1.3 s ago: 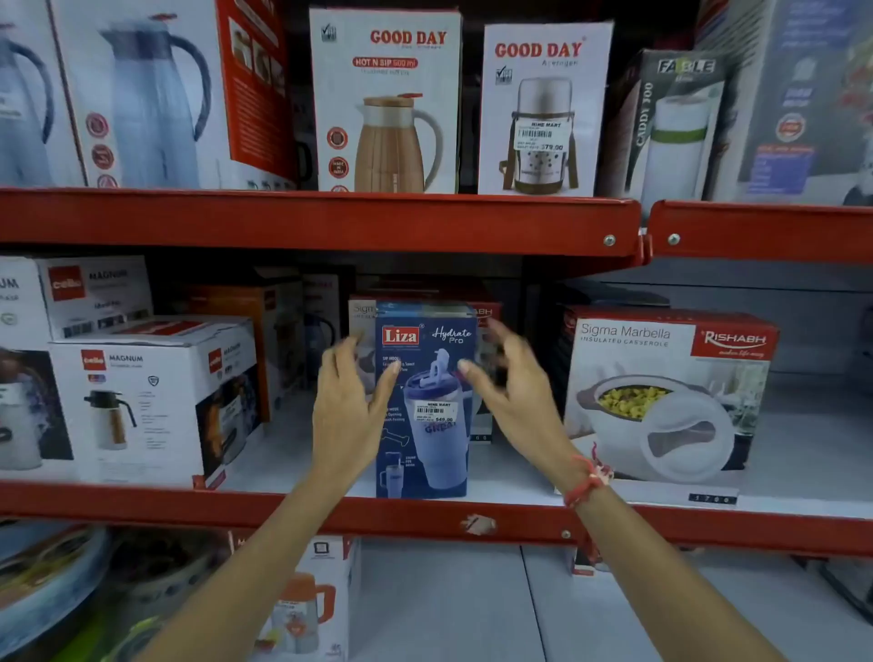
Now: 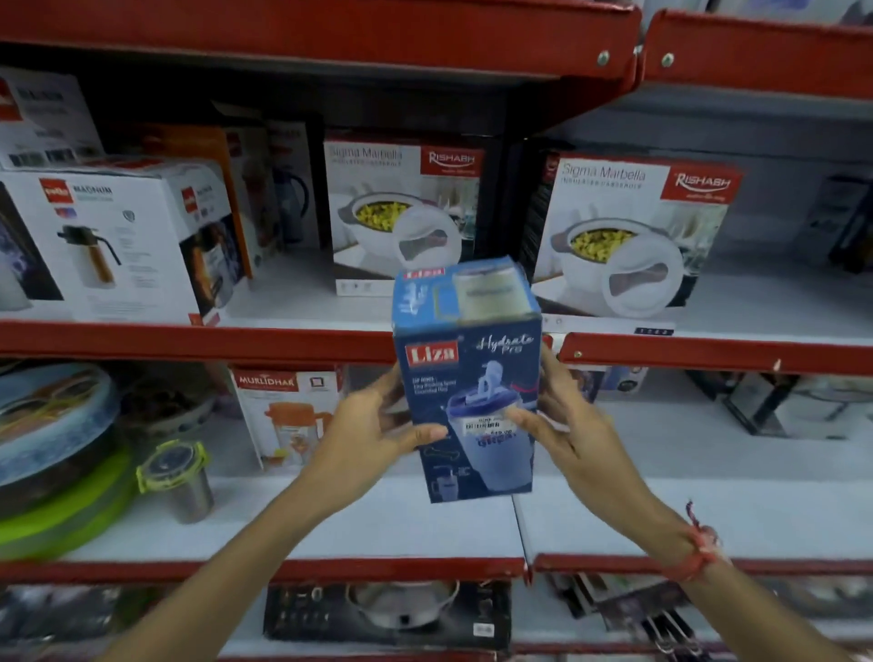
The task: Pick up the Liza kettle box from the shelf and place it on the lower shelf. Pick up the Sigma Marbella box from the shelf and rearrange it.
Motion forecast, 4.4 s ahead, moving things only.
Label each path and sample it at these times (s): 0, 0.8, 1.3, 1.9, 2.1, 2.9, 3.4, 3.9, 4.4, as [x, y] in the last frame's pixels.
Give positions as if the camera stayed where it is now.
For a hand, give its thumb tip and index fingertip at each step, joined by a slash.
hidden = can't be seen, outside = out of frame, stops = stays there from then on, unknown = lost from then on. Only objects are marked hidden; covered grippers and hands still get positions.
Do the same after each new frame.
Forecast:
blue Liza Hydrate Pro box: [471, 389] [482, 458] [485, 443] stops
white and red Sigma Marbella casserole box: [628, 243] [628, 243] [628, 243] [613, 243] [578, 228] [498, 234] [432, 231] [411, 242] [408, 241]
left hand: [438, 430]/[433, 374] [460, 487]/[445, 440] [490, 371]/[479, 362] [544, 269]/[523, 236] [499, 253]/[500, 214] [357, 299]/[348, 223] [336, 270]/[323, 227] [329, 279]/[321, 243] [328, 282]/[320, 246]
right hand: [513, 409]/[527, 332] [514, 476]/[519, 433] [597, 364]/[591, 337] [653, 262]/[668, 246] [635, 254]/[655, 223] [607, 305]/[622, 242] [506, 280]/[528, 241] [477, 283]/[495, 251] [476, 282]/[493, 247]

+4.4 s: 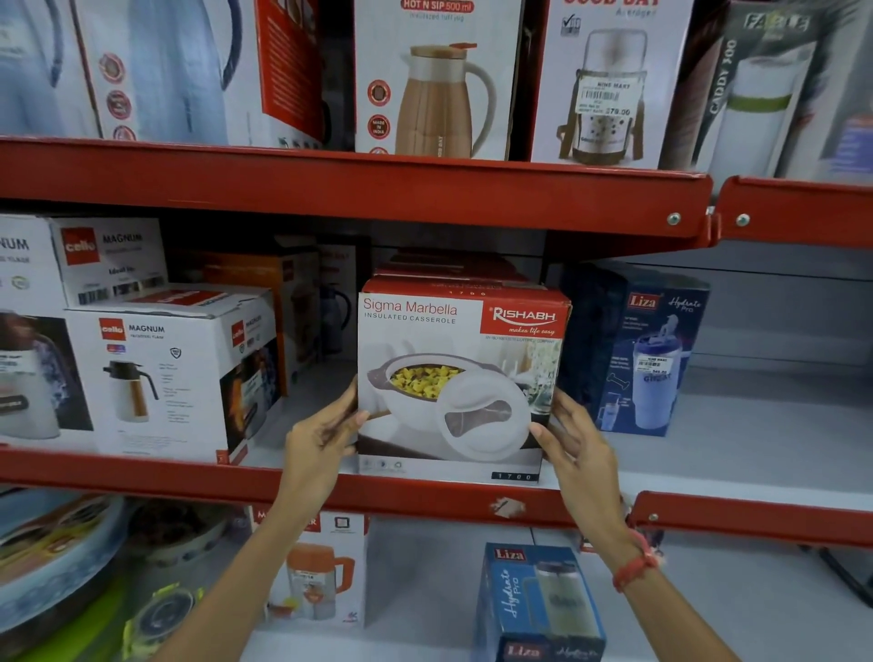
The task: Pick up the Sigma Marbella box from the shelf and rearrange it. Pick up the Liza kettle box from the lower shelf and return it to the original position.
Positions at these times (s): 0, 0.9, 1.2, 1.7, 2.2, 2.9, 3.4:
blue Liza Hydrate Pro box: [539, 621] [535, 657] outside [621, 610] [720, 479] [713, 396] [711, 396]
left hand: [367, 421]/[363, 383] outside/[470, 622] outside/[496, 634] [552, 624]/[539, 529] [650, 472]/[650, 414] [705, 409]/[657, 356] [693, 417]/[640, 358]
right hand: [531, 428]/[547, 386] outside/[563, 630] outside/[566, 634] [690, 649]/[650, 559] [786, 486]/[742, 434] [743, 397]/[734, 378] [741, 393]/[747, 370]

